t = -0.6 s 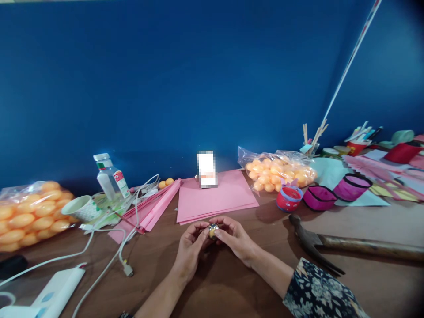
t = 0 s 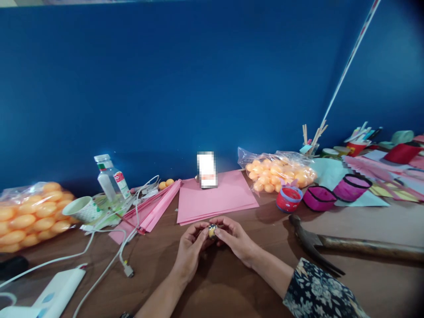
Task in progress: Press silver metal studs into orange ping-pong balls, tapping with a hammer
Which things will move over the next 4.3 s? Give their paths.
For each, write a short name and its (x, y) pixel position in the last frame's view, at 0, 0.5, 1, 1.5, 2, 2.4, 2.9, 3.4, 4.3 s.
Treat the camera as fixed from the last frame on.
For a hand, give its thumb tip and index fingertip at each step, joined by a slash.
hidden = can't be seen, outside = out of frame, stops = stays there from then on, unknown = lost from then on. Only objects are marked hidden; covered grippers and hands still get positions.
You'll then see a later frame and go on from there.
left hand: (207, 230)/(208, 225) (212, 234)/(210, 223) (211, 233)/(208, 218) stops

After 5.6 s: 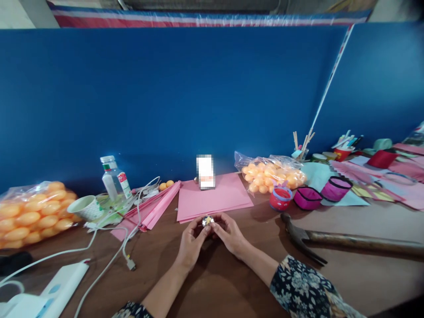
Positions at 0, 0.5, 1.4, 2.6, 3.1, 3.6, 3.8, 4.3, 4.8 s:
orange ping-pong ball covered in silver studs: (208, 221) (208, 223) (208, 221) (213, 228) stops
small red plastic bucket with blue rim: (281, 198) (281, 198) (281, 198) (278, 198) (264, 199) (237, 191) stops
left hand: (210, 226)/(208, 214) (210, 227)/(212, 218) (208, 226)/(210, 217) (215, 233)/(214, 222) stops
right hand: (213, 224)/(210, 220) (213, 224)/(211, 222) (212, 224)/(210, 222) (276, 199)/(289, 189) (266, 206)/(269, 191) (241, 192)/(236, 186) (235, 190)/(231, 187) (235, 192)/(228, 187) (239, 190)/(232, 186)

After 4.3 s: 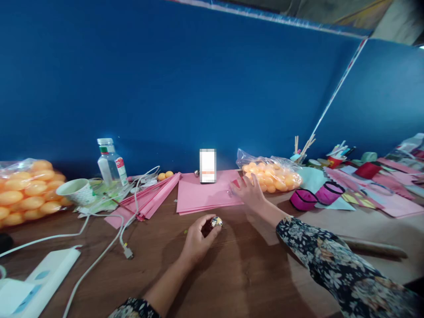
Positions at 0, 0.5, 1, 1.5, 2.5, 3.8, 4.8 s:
orange ping-pong ball covered in silver studs: (217, 222) (217, 222) (217, 222) (217, 223) (215, 220) (209, 213) (180, 204)
small red plastic bucket with blue rim: (237, 188) (240, 187) (242, 187) (239, 188) (279, 196) stops
left hand: (218, 227)/(217, 216) (219, 227)/(217, 216) (219, 228)/(218, 216) (219, 227)/(218, 216) (218, 225)/(216, 215) (210, 218)/(207, 205) (183, 205)/(181, 200)
right hand: (237, 188)/(231, 182) (241, 187)/(235, 182) (244, 187)/(237, 181) (245, 192)/(240, 179) (276, 200)/(288, 185) (237, 196)/(239, 192) (243, 197)/(243, 190)

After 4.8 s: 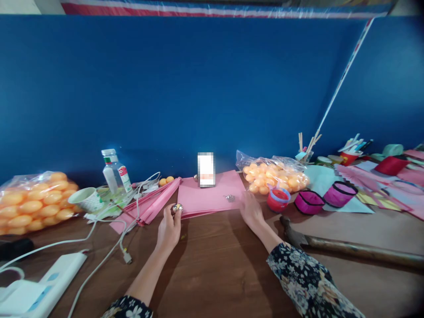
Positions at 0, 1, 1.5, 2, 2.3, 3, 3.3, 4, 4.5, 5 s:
orange ping-pong ball covered in silver studs: (176, 209) (176, 211) (177, 211) (178, 211) (178, 211) (201, 213) (206, 212) stops
left hand: (179, 210)/(178, 205) (180, 213)/(176, 205) (181, 214)/(177, 205) (181, 214)/(178, 205) (182, 214)/(178, 206) (204, 216)/(202, 206) (209, 216)/(205, 207) stops
right hand: (242, 201)/(242, 193) (231, 197)/(228, 193) unknown

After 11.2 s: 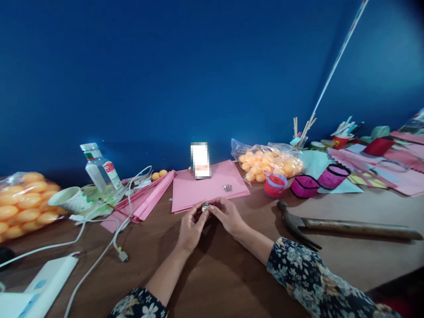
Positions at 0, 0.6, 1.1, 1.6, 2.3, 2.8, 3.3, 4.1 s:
right hand: (210, 206)/(208, 204) (235, 191)/(230, 189) (235, 190)/(233, 190) (231, 192)/(228, 192) (212, 206)/(212, 209) (212, 205)/(211, 206) (211, 206)/(212, 209) (211, 207)/(213, 210)

